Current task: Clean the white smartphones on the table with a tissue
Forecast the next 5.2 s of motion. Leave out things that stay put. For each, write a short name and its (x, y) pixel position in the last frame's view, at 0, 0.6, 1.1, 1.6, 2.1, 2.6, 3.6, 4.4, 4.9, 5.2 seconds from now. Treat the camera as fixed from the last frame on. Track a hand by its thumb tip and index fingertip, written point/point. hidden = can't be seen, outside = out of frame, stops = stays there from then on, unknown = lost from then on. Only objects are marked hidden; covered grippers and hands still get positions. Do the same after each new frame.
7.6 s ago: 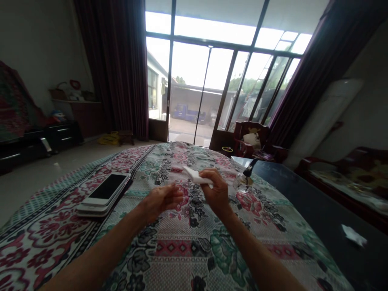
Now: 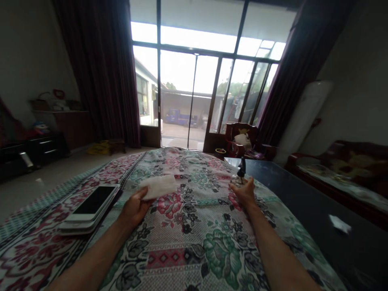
folded white tissue: (158, 187) (173, 215) (174, 227) (184, 210) (195, 199) (197, 197) (210, 190) (193, 181) (167, 181) (155, 181)
white smartphone: (93, 201) (93, 201) (93, 201) (93, 201) (102, 197) (121, 190) (174, 202) (179, 199) stops
left hand: (147, 189)/(147, 181) (158, 203)/(160, 197) (165, 213)/(170, 210) (152, 193)/(154, 188) (108, 205)/(102, 194) (126, 199)/(128, 185) (173, 218)/(171, 195) (180, 205)/(174, 196) (165, 189)/(164, 179) (152, 187)/(152, 177)
right hand: (229, 184)/(247, 175) (215, 191)/(215, 181) (175, 212)/(170, 217) (186, 203)/(184, 203) (198, 195)/(196, 194) (200, 192)/(197, 193) (216, 188)/(213, 193) (199, 176)/(196, 178) (191, 187)/(190, 183) (170, 208)/(188, 187)

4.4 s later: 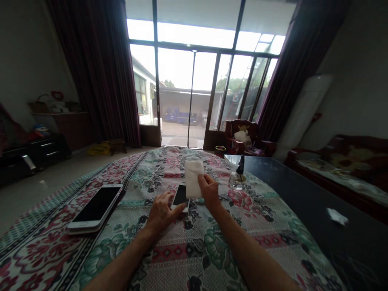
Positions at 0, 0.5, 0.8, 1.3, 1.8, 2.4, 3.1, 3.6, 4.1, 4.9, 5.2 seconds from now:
folded white tissue: (194, 179) (169, 180) (157, 180) (165, 178) (181, 185) (185, 183) (185, 194) (185, 182) (182, 181) (185, 178) (186, 186)
white smartphone: (181, 196) (183, 196) (181, 196) (181, 195) (183, 200) (184, 199) (184, 204) (184, 198) stops
left hand: (182, 203)/(176, 194) (167, 188)/(166, 178) (154, 186)/(154, 176) (159, 189)/(164, 179) (178, 196)/(182, 191) (181, 191)/(185, 189) (178, 205)/(185, 204) (179, 192)/(185, 189) (179, 192)/(183, 188) (182, 186)/(185, 184) (181, 197)/(185, 195)
right hand: (199, 174)/(196, 176) (192, 185)/(191, 181) (172, 206)/(189, 185) (173, 210)/(190, 194) (176, 207)/(187, 198) stops

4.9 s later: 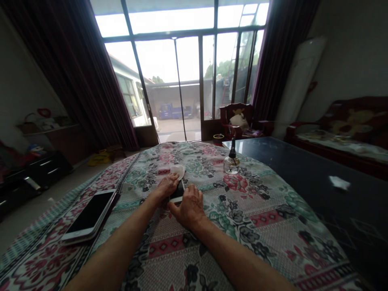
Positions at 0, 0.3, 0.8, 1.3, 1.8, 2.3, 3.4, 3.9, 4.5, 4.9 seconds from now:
folded white tissue: (178, 172) (179, 180) (181, 175) (174, 174) (174, 180) (173, 190) (175, 192) (176, 177) (179, 192) (179, 178)
left hand: (177, 180)/(180, 178) (175, 192)/(179, 189) (178, 182)/(182, 183) (171, 184)/(174, 181) (174, 182)/(175, 179) (170, 198)/(175, 196) (168, 202)/(176, 202) (170, 182)/(179, 183) (171, 200)/(178, 202) (173, 183)/(180, 186)
right hand: (170, 203)/(181, 194) (172, 201)/(181, 193) (170, 202)/(182, 192) (169, 203)/(182, 192) (169, 203)/(181, 193) (170, 203)/(181, 194) (171, 203)/(182, 193) (170, 203)/(182, 192) (179, 203)/(185, 195) (179, 199)/(185, 194)

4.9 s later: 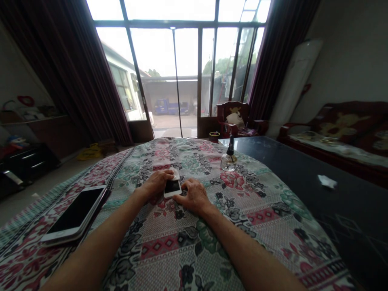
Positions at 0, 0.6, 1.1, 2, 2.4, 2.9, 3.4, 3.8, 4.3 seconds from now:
folded white tissue: (175, 174) (172, 186) (173, 170) (173, 176) (171, 170) (171, 177) (169, 170) (170, 181) (170, 168)
white smartphone: (172, 186) (170, 180) (171, 183) (172, 184) (170, 181) (169, 178) (169, 181) (168, 176) (169, 180)
left hand: (168, 179)/(176, 183) (164, 191)/(173, 194) (166, 176)/(176, 177) (167, 182)/(176, 183) (165, 175)/(174, 175) (164, 184)/(173, 186) (165, 175)/(172, 177) (164, 188)/(173, 189) (165, 174)/(172, 173)
right hand: (175, 196)/(181, 191) (178, 194)/(180, 191) (179, 189)/(181, 190) (177, 187)/(179, 183) stops

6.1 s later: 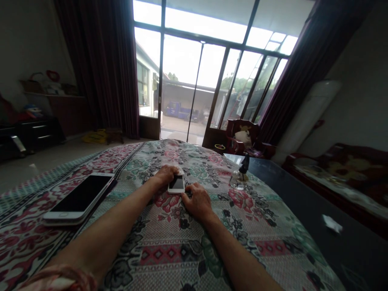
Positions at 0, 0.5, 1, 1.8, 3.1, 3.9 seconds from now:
folded white tissue: (179, 171) (179, 186) (178, 171) (177, 180) (172, 185) (175, 188)
left hand: (173, 175)/(180, 177) (174, 191)/(180, 194) (173, 176)/(181, 177) (169, 187)/(180, 187) (162, 189)/(168, 195) (163, 194)/(169, 200)

